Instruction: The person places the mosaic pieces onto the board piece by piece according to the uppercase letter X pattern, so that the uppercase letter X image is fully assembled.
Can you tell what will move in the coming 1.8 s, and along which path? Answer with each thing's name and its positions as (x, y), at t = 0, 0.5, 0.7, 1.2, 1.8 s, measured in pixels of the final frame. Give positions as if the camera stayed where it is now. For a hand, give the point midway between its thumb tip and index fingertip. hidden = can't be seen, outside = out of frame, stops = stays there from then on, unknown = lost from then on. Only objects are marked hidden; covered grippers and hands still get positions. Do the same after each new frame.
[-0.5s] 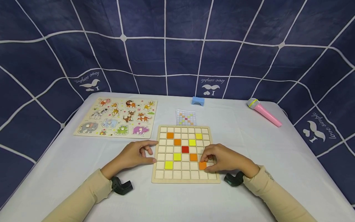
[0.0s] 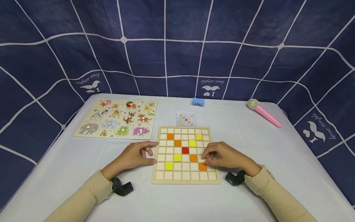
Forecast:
left hand: (154, 155) (153, 154) (148, 146) (118, 122) unknown
right hand: (203, 163) (215, 143) (226, 134) (256, 120) unknown

